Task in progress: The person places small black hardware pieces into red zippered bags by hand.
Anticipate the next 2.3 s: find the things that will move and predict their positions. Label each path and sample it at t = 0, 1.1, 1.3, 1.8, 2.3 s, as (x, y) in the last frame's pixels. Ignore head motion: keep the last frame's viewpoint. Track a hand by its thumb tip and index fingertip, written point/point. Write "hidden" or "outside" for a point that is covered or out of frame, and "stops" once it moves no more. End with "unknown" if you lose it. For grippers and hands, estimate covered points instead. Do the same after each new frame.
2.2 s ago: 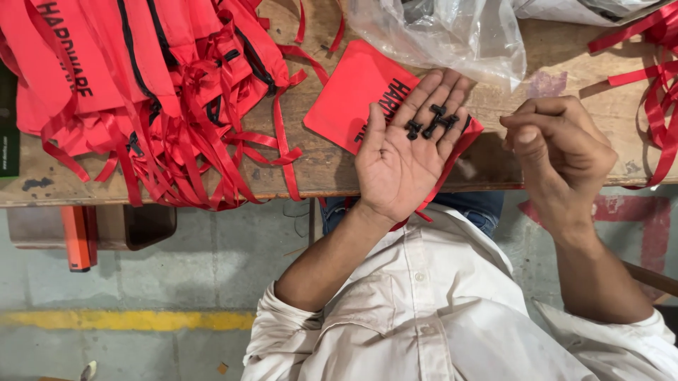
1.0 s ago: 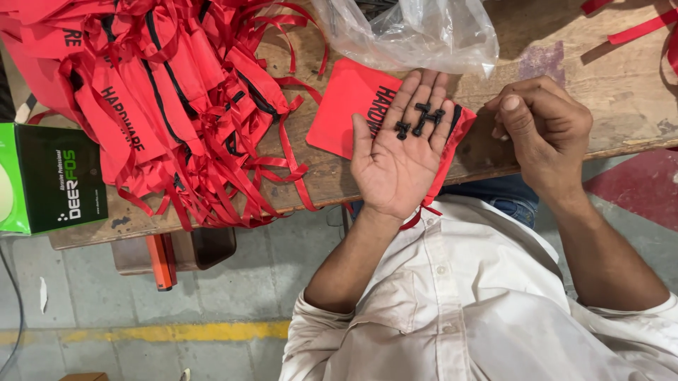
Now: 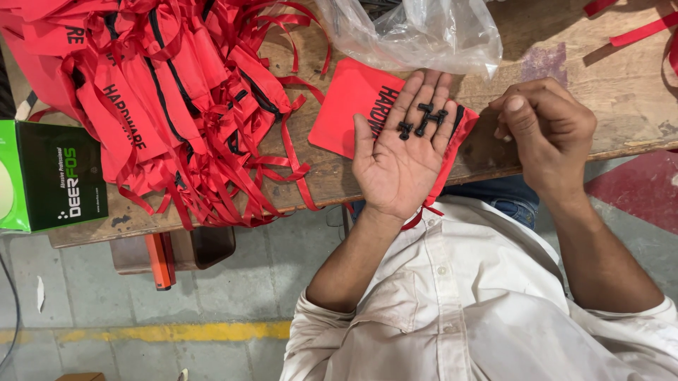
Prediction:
bunch of small black bolts: (423, 121) (440, 137) stops
left hand: (354, 110)/(420, 73) (368, 120)/(437, 82) stops
right hand: (513, 97)/(498, 111) (527, 100)/(459, 96) (527, 99)/(460, 95) (523, 102)/(456, 99) (517, 105)/(455, 102)

